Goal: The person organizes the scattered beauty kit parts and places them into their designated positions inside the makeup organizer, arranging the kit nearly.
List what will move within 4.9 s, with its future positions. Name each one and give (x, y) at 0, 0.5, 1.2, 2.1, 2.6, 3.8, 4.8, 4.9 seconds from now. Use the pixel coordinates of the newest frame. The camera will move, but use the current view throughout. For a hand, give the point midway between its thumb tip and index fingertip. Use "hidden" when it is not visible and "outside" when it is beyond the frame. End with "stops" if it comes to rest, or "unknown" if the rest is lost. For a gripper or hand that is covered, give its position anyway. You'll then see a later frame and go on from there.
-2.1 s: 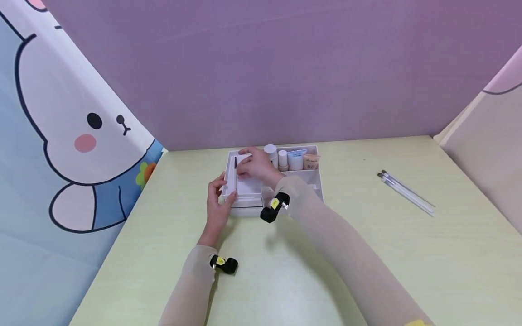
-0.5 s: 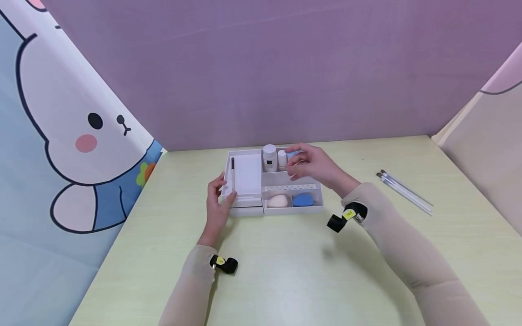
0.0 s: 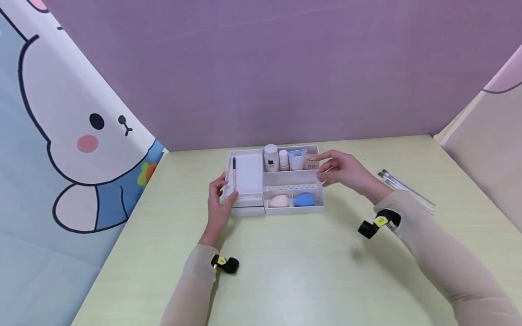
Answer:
slim white makeup brush with pale tip: (406, 196) (406, 196) (406, 196) (406, 196) (403, 200) (402, 207) (379, 201) (376, 200)
right hand: (316, 168) (347, 171) (376, 175) (394, 181) (392, 190) (391, 199) (368, 188) (365, 187)

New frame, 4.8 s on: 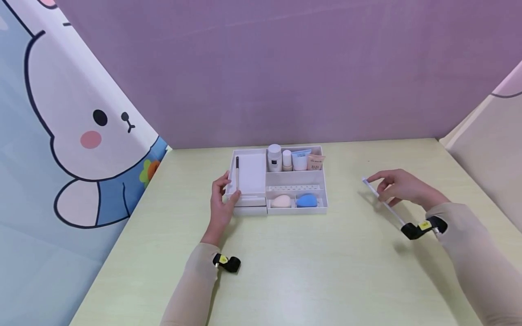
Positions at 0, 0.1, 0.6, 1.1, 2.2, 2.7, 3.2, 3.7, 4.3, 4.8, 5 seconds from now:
slim white makeup brush with pale tip: (385, 204) (382, 203) (366, 200) (345, 191) (307, 187) (290, 184) (276, 180) (264, 171) (253, 166) (246, 165) (245, 166)
right hand: (373, 190) (369, 189) (355, 187) (337, 180) (305, 171) (289, 167) (275, 164) (263, 158) (253, 154) (246, 154) (244, 156)

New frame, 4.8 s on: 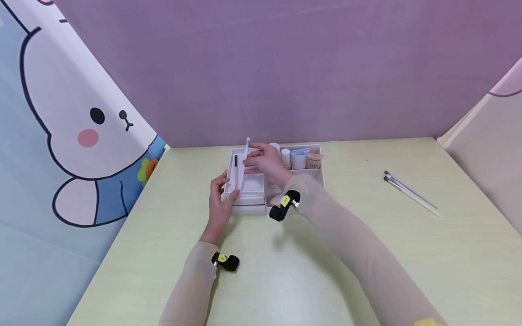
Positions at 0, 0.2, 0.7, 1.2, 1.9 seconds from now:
slim white makeup brush with pale tip: (245, 164) (243, 164) (239, 175) stops

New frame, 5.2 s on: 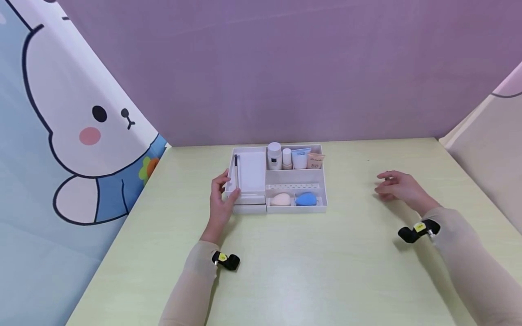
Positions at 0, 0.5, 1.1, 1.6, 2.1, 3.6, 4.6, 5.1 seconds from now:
white makeup brush with brown bristles: (414, 197) (414, 197) (414, 197) (409, 199) (408, 208) (394, 201) (357, 192) (341, 192)
right hand: (376, 184) (394, 181) (405, 185) (402, 192) (399, 199) (384, 189) (355, 182) (340, 182)

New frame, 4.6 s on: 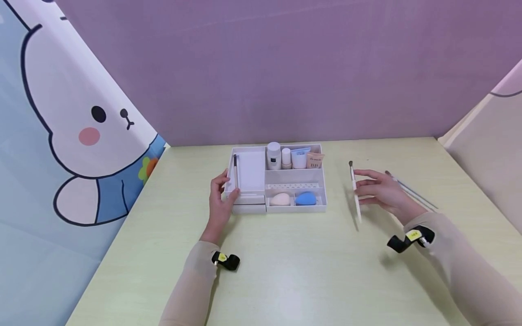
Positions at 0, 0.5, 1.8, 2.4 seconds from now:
white makeup brush with brown bristles: (356, 192) (340, 192) (295, 193) (277, 190)
right hand: (354, 182) (339, 182) (293, 181) (275, 178)

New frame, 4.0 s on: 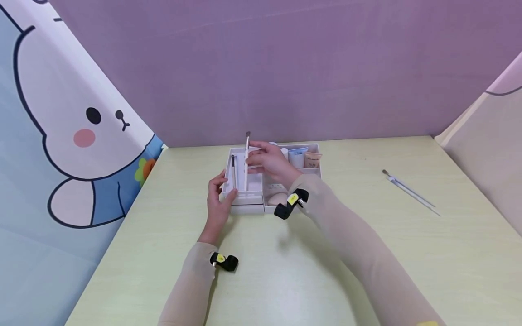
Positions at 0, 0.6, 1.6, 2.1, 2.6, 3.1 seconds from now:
white makeup brush with brown bristles: (246, 161) (244, 163) (241, 171) stops
right hand: (246, 150) (243, 153) (241, 159) (240, 157) (252, 157) (270, 158)

